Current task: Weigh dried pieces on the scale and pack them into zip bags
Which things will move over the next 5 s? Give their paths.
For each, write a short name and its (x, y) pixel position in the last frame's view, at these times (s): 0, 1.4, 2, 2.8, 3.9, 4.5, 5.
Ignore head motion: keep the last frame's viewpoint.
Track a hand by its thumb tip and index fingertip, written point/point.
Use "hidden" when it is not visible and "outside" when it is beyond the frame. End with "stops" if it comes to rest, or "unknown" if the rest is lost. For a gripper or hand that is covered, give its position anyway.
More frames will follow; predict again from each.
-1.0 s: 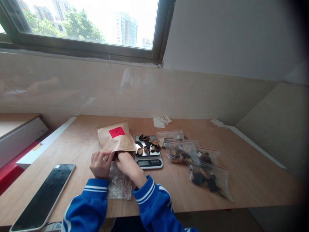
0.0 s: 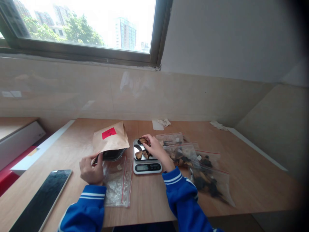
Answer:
clear zip bag with red seal: (117, 182) (117, 182) (117, 182) (112, 186) (125, 157) (123, 156) (125, 158)
left hand: (101, 154)/(98, 154) (105, 155)/(104, 150) (121, 180)/(123, 169) (112, 182)/(112, 177) (115, 157)/(115, 159) (114, 158)/(113, 156) (120, 159)/(119, 156)
right hand: (145, 144)/(142, 138) (157, 152)/(152, 149) (162, 166)/(155, 161) (126, 192)/(118, 187) (152, 153)/(153, 141) (153, 152)/(152, 144) (133, 160)/(128, 153)

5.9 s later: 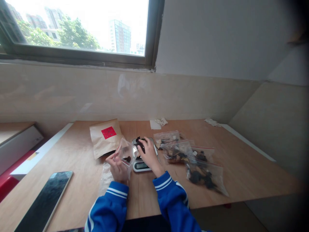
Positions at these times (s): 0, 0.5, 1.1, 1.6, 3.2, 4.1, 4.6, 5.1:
clear zip bag with red seal: hidden hidden (126, 156) (126, 156) (128, 153) (127, 153) (133, 151) (150, 171)
small bunch of dried brown peel pieces: (141, 144) (142, 149) (134, 146) (127, 155) (127, 157) (126, 155) (134, 154) (152, 173)
right hand: (140, 147)/(139, 140) (141, 149)/(140, 146) (127, 146)/(126, 143) (123, 149)/(123, 141) (135, 130)/(134, 133) (139, 147)/(137, 143) (141, 159)/(139, 149) (163, 165)/(157, 155)

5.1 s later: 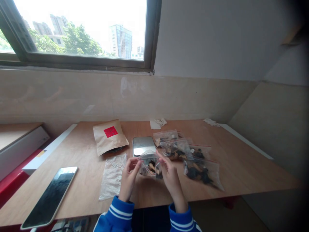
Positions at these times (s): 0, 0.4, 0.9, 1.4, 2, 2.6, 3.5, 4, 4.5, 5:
clear zip bag with red seal: (149, 166) (150, 173) (146, 173) (147, 173) (147, 173) stops
small bunch of dried brown peel pieces: (150, 168) (150, 176) (146, 177) stops
left hand: (140, 163)/(141, 160) (135, 165)/(135, 165) (131, 166)/(130, 163) (129, 169)/(128, 167) (129, 170)/(128, 168) (133, 171)/(131, 169) (135, 172)/(134, 169) (134, 171)/(133, 170) (137, 171)/(137, 168) (139, 171)/(138, 168)
right hand: (160, 160)/(156, 151) (169, 161)/(161, 159) (164, 164)/(161, 163) (166, 165)/(163, 163) (166, 166)/(163, 164) (166, 164)/(163, 163) (163, 166)/(161, 163) (162, 166)/(161, 165) (163, 167)/(161, 161) (160, 168)/(158, 165)

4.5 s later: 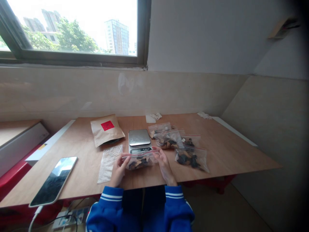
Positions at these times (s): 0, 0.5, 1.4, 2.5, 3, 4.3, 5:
left hand: (130, 158)/(131, 156) (132, 157)/(132, 156) (130, 156)/(130, 156) (134, 159)/(134, 158) (137, 159)/(137, 157) (138, 159)/(138, 157) (132, 153)/(136, 156)
right hand: (154, 154)/(153, 149) (151, 154)/(150, 153) (151, 154)/(149, 154) (148, 155)/(147, 156) (145, 156)/(144, 157) (142, 157)/(141, 156) (149, 151)/(141, 157)

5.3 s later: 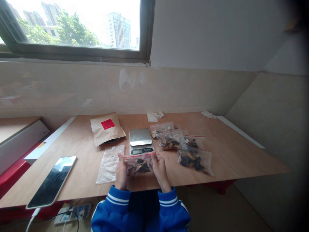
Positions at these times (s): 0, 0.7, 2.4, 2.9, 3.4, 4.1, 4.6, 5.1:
brown paper pouch with red label: (108, 130) (108, 130) (116, 134) (115, 131) (114, 130) stops
clear zip bag with red seal: (139, 165) (172, 152) stops
small bunch of dried brown peel pieces: (139, 168) (171, 155) (174, 155) stops
left hand: (123, 152)/(138, 157) (108, 144)/(102, 137) (111, 146)/(113, 143) (108, 144)/(110, 139) (109, 143)/(110, 138) (108, 142)/(109, 137) stops
right hand: (154, 152)/(143, 157) (177, 140)/(183, 132) unknown

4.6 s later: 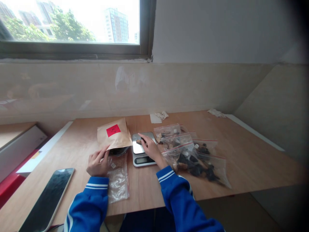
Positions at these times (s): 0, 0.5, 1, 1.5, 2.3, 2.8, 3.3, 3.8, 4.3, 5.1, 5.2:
right hand: (143, 141)/(138, 134) (147, 141)/(142, 138) (145, 141)/(142, 140) (147, 141)/(142, 139) (115, 161)/(113, 150) (118, 159)/(111, 156) (129, 165)/(118, 161) (144, 148)/(138, 140) (156, 147)/(153, 146) (148, 152)/(143, 146) (146, 153)/(141, 148)

